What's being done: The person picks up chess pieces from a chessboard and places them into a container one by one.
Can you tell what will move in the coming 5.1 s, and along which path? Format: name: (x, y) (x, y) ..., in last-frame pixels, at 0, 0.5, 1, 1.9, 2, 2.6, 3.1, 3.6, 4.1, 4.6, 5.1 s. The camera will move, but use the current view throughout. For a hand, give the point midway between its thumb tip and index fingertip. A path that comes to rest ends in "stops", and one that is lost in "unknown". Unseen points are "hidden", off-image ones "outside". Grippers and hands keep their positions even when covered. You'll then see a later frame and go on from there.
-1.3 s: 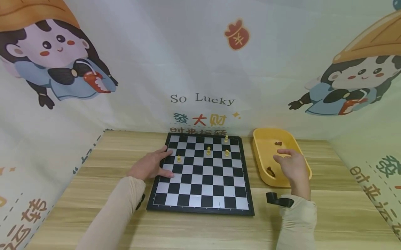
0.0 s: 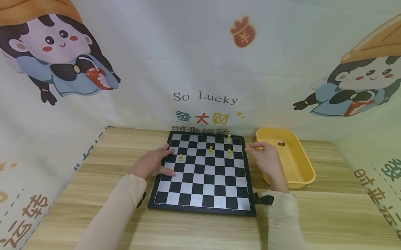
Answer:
small yellow chess pawn: (229, 152) (229, 152) (229, 152) (230, 151) (230, 151) (229, 151) (229, 151) (228, 151) (229, 148) (230, 143) (235, 138)
right hand: (240, 145) (230, 143) (224, 144) (221, 149) (221, 149) (222, 152) (222, 152) (220, 152) (221, 149) (222, 144) (226, 141)

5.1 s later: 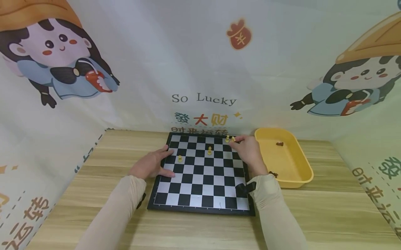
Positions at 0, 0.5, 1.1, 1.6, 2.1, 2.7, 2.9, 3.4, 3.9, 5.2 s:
small yellow chess pawn: (233, 139) (240, 136) (250, 134) (260, 134) (270, 135) (277, 137) (277, 138) hidden hidden hidden
right hand: (224, 141) (231, 138) (240, 136) (249, 136) (258, 137) (263, 139) (264, 139) (264, 140) (262, 138) (240, 134)

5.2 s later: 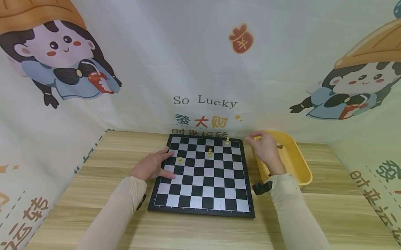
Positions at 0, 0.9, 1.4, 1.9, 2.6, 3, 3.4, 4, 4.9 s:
right hand: (240, 136) (228, 139) (225, 138) (224, 138) (223, 137) (222, 138) stops

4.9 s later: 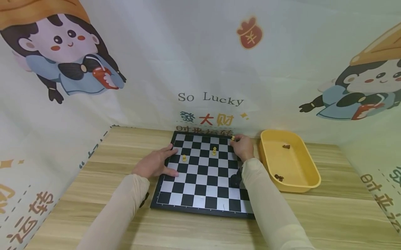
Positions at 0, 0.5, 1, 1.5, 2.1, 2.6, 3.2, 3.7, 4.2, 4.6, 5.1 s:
yellow chess piece: (233, 138) (233, 139) (233, 138) (233, 135) (236, 134) (243, 135) (251, 139) (260, 139) (271, 139) (279, 140) (289, 141)
right hand: (226, 139) (225, 140) (224, 139) (225, 138) (227, 136) (232, 135) (241, 140) (248, 140) (256, 140) (264, 140) (272, 140)

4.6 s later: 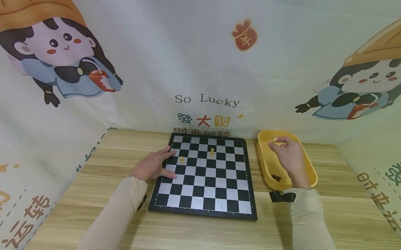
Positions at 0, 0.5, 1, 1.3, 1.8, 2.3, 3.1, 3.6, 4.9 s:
yellow chess piece: (274, 140) (284, 141) (287, 142) (285, 156) stops
right hand: (261, 141) (269, 141) (273, 142) (275, 140) (273, 139) (261, 139) (242, 137) (229, 138) (210, 145)

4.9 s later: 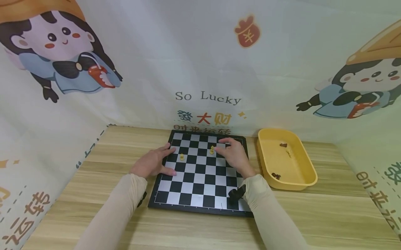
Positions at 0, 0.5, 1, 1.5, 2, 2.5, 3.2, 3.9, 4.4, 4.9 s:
tall yellow chess piece: (212, 149) (212, 149) (212, 149) (212, 149) (212, 149) (212, 149) (220, 144) (236, 143) (242, 142) (249, 143)
right hand: (211, 143) (207, 147) (207, 148) (206, 149) (206, 150) (205, 151) (214, 146) (227, 144) (232, 144) (239, 144)

